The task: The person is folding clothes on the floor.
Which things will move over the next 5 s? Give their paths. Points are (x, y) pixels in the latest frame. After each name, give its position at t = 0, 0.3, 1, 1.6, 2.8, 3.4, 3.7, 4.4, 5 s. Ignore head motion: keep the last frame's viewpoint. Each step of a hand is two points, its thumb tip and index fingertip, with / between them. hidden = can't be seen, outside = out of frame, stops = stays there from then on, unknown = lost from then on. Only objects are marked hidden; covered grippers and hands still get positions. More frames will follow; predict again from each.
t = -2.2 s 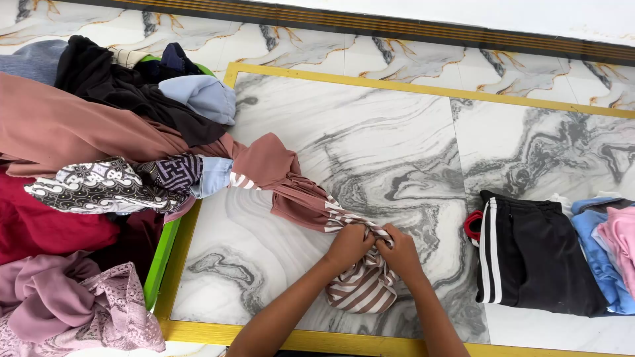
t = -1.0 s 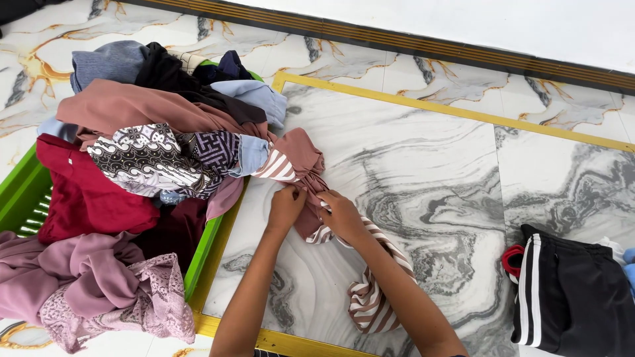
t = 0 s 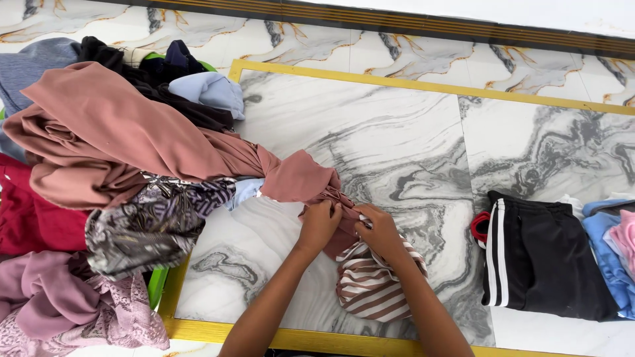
dusty pink garment with brown-and-white striped panels: (159, 144) (159, 148) (139, 149) (114, 155) (157, 162) (155, 160) (163, 156) (159, 157) (155, 161)
light blue long-sleeved shirt: (245, 191) (245, 191) (231, 197) (205, 207) (221, 108) (221, 108) (221, 108) (226, 106) (236, 220)
black, white and purple batik garment: (149, 226) (149, 226) (149, 226) (122, 260) (140, 257) (145, 251) (142, 250) (136, 261) (136, 261)
left hand: (340, 204)/(333, 213) (354, 211)/(345, 220) (269, 197)/(264, 199) (213, 203)/(214, 210) (222, 201)/(222, 209) (247, 204)/(243, 208) (253, 196)/(245, 199) (265, 218)/(260, 216) (267, 226)/(263, 216)
right hand: (357, 224)/(355, 207) (371, 229)/(369, 214) (292, 203)/(294, 196) (220, 192)/(225, 184) (303, 193)/(311, 196) (290, 197)/(295, 196) (299, 194)/(306, 190) (306, 206)/(316, 202) (274, 202)/(282, 196)

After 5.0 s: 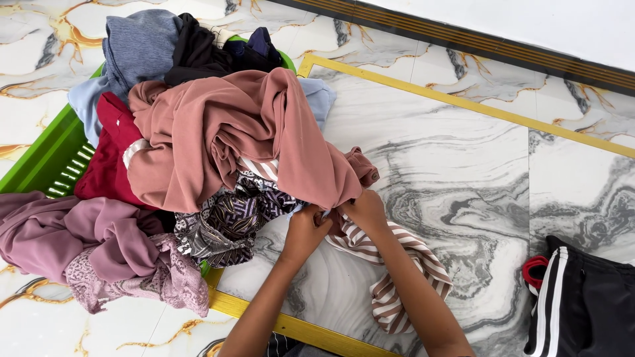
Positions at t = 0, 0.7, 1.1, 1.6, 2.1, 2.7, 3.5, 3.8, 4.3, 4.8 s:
light blue long-sleeved shirt: (303, 207) (315, 207) (321, 214) (319, 226) (323, 225) (333, 231) (327, 230) (321, 232) (324, 225) (337, 221)
black, white and purple batik garment: (230, 223) (230, 223) (230, 223) (230, 223) (230, 223) (230, 223) (230, 223) (230, 223) (218, 221) (215, 221)
left hand: (329, 220)/(327, 210) (327, 214)/(322, 208) (341, 238)/(334, 233) (314, 197)/(317, 189) (321, 192)/(316, 181) (308, 184)/(308, 178) (312, 206)/(303, 200) (303, 208)/(300, 202) (285, 194)/(280, 192) (272, 177)/(267, 175)
right hand: (338, 199)/(346, 196) (331, 190)/(335, 179) (322, 192)/(334, 167) (322, 204)/(323, 195) (329, 209)/(333, 205) (346, 221)/(350, 220) (334, 217)/(340, 218) (315, 214)/(318, 200) (329, 208)/(331, 203) (349, 213)/(355, 210)

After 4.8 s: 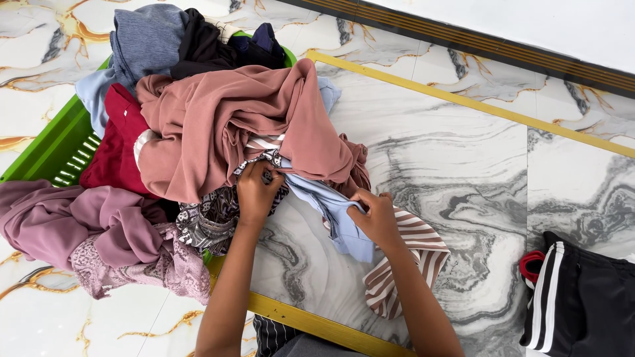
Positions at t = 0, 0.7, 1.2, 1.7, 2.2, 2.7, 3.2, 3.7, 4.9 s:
light blue long-sleeved shirt: (337, 216) (336, 222) (332, 235) (330, 231) (312, 219) (314, 220) (299, 189) (300, 190) (315, 240)
left hand: (273, 172)/(269, 169) (301, 196)/(297, 192) (309, 208)/(309, 200) (301, 193)/(299, 187) (278, 173)/(276, 168) (299, 189)/(293, 184) (280, 180)/(280, 171) (303, 196)/(304, 189) (298, 195)/(296, 183)
right hand: (350, 209)/(356, 206) (342, 218)/(343, 210) (316, 198)/(318, 199) (324, 208)/(330, 207) (331, 214)/(339, 212) (331, 212)/(341, 212) (329, 214)/(338, 214) (329, 213)/(338, 212) (295, 215)/(300, 191)

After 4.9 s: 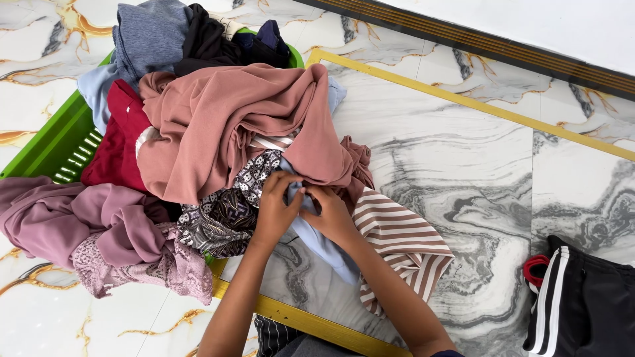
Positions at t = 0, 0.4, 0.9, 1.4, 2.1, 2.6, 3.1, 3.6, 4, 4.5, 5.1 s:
light blue long-sleeved shirt: (317, 236) (322, 237) (344, 241) (346, 239) (322, 243) (314, 241) (321, 241) (314, 239) (306, 242) (311, 241) (315, 248)
left hand: (302, 191)/(300, 179) (301, 165)/(301, 155) (280, 148)/(279, 143) (276, 149)/(274, 142) (274, 150)/(272, 146) (263, 151)/(258, 144) (247, 153)/(245, 149) (252, 158)/(250, 155) (250, 163)/(245, 157) (291, 190)/(287, 173) (289, 202)/(292, 197)
right hand: (298, 211)/(304, 187) (318, 216)/(323, 213) (358, 234)/(366, 234) (363, 231)/(362, 219) (292, 188)/(301, 185) (300, 202)/(307, 203) (326, 230)/(334, 233) (297, 201)/(306, 188) (260, 184)/(261, 165) (300, 204)/(301, 174) (311, 226)/(317, 216)

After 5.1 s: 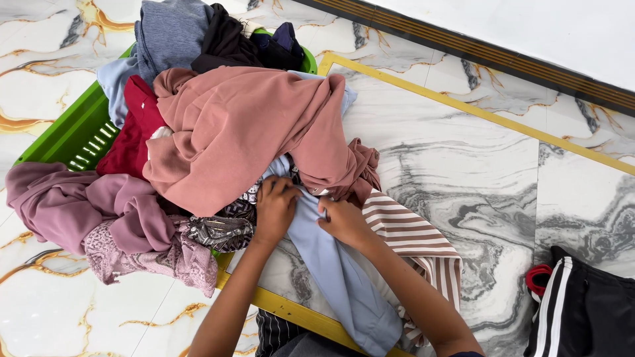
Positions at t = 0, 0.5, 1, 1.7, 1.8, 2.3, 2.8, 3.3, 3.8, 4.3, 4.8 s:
dusty pink garment with brown-and-white striped panels: (253, 129) (251, 128) (250, 128) (231, 120) (224, 115) (163, 112) (151, 119) (141, 118) (129, 110) (117, 105) (266, 147)
light blue long-sleeved shirt: (319, 246) (333, 243) (333, 251) (268, 230) (257, 226) (208, 224) (211, 238) (222, 225) stops
blue elephant-print pants: hidden hidden hidden hidden hidden hidden hidden hidden (220, 160) (221, 156) (297, 175)
left hand: (296, 199)/(299, 194) (315, 200)/(310, 186) (310, 201)/(305, 169) (256, 163)/(248, 143) (231, 158)/(224, 139) (133, 161)/(118, 147) (140, 195)/(126, 161) (229, 183)/(229, 176) (208, 168)/(204, 159) (205, 169)/(209, 156) (292, 191)/(296, 162)
right hand: (316, 224)/(323, 215) (338, 209)/(351, 186) (311, 192)/(313, 185) (301, 194)/(314, 159) (285, 190)/(297, 153) (222, 200)/(221, 159) (222, 201)/(217, 180) (217, 192)/(215, 175) (231, 163)/(226, 152) (230, 169)/(227, 157) (309, 180)/(305, 168)

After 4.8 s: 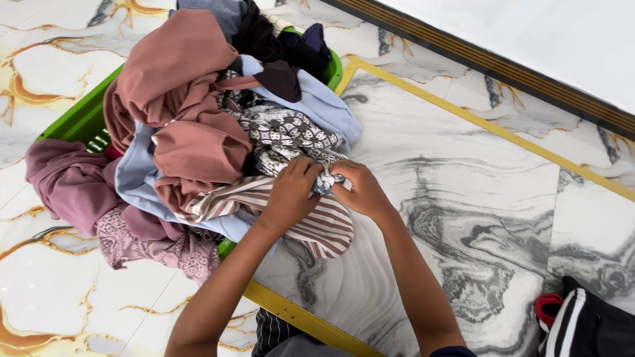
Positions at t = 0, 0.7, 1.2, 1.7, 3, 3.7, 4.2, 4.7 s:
dusty pink garment with brown-and-white striped panels: (184, 104) (184, 104) (184, 104) (184, 104) (184, 104) (236, 125) (319, 215) (319, 215)
blue elephant-print pants: (322, 180) (421, 225) (424, 228) (459, 250) (492, 271) (489, 268) (483, 259) (497, 267)
left hand: (316, 195)/(323, 168) (476, 295)/(495, 276) (494, 313)/(515, 289) (391, 216)/(392, 204) (424, 249)/(431, 228) (343, 218)/(344, 207) (515, 292)/(528, 279) (571, 319)/(584, 308)
right hand: (333, 186)/(331, 174) (506, 292)/(509, 284) (534, 309)/(530, 293) (411, 238)/(411, 223) (457, 262)/(458, 249) (399, 248)/(398, 238) (532, 306)/(536, 300) (583, 335)/(589, 324)

